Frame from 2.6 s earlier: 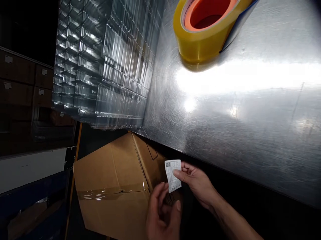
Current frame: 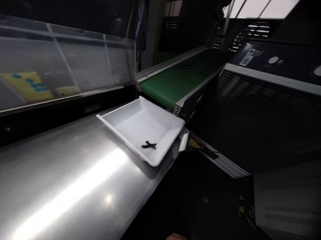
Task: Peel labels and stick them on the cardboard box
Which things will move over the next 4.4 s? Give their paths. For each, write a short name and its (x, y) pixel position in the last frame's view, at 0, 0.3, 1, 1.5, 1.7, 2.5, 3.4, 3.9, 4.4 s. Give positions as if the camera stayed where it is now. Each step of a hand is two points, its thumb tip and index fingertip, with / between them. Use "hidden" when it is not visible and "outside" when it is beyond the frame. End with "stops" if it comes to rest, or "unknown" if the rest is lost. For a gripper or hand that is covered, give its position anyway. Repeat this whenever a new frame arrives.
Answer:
white label backing strip: (184, 141) (184, 141) (184, 141) (184, 141) (184, 141) (180, 139) (184, 153) (171, 151) (186, 158)
yellow sheet of black stickers: hidden hidden hidden (172, 143) (171, 146) (180, 134) stops
white plastic tray: (142, 129) (142, 129) (142, 129) (142, 129) (142, 129) (159, 131) (158, 128) (161, 127) (162, 125)

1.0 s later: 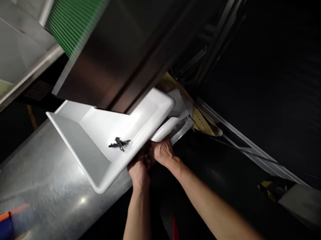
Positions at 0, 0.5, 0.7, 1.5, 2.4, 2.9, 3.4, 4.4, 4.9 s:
white label backing strip: (168, 127) (168, 127) (168, 127) (177, 124) (171, 153) (155, 147) (176, 156) (158, 147) (169, 143)
white plastic tray: (109, 137) (109, 137) (109, 137) (106, 142) (101, 141) (100, 141) (100, 139) (116, 135) (109, 132)
left hand: (145, 155)/(143, 155) (142, 153)/(144, 155) (145, 154)/(143, 155) (151, 155)/(140, 152) (139, 130)/(136, 124) (140, 131)/(138, 125) (141, 130)/(139, 125) (152, 130)/(147, 122) (182, 160)/(184, 164)
right hand: (151, 148)/(150, 149) (150, 152)/(146, 152) (152, 157)/(149, 157) (183, 110)/(185, 108) (162, 139)/(160, 130) (162, 122)/(161, 118) (169, 127)/(167, 122) (171, 132)/(175, 119) (173, 127)/(170, 118)

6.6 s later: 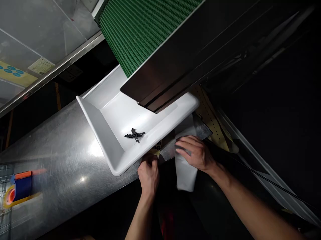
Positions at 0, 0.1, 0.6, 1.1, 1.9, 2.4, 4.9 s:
white label backing strip: (186, 163) (180, 155) (199, 149) (215, 153) (193, 136) (193, 136) hidden
yellow sheet of black stickers: (160, 143) (159, 143) (159, 143) (157, 146) (154, 149) (157, 140) hidden
white plastic tray: (131, 120) (131, 120) (124, 126) (127, 125) (133, 110) (133, 110) hidden
right hand: (179, 147)/(175, 143) (178, 137)/(179, 130) (181, 135)/(175, 124) (198, 138)/(186, 139) (159, 152)/(158, 147) (161, 149)/(159, 148) outside

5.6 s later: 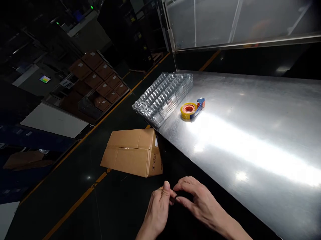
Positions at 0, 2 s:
small round black sticker: (174, 198) (159, 145)
left hand: (167, 182)/(178, 197) (151, 139)/(148, 134)
right hand: (178, 197)/(175, 196) (160, 144)/(160, 146)

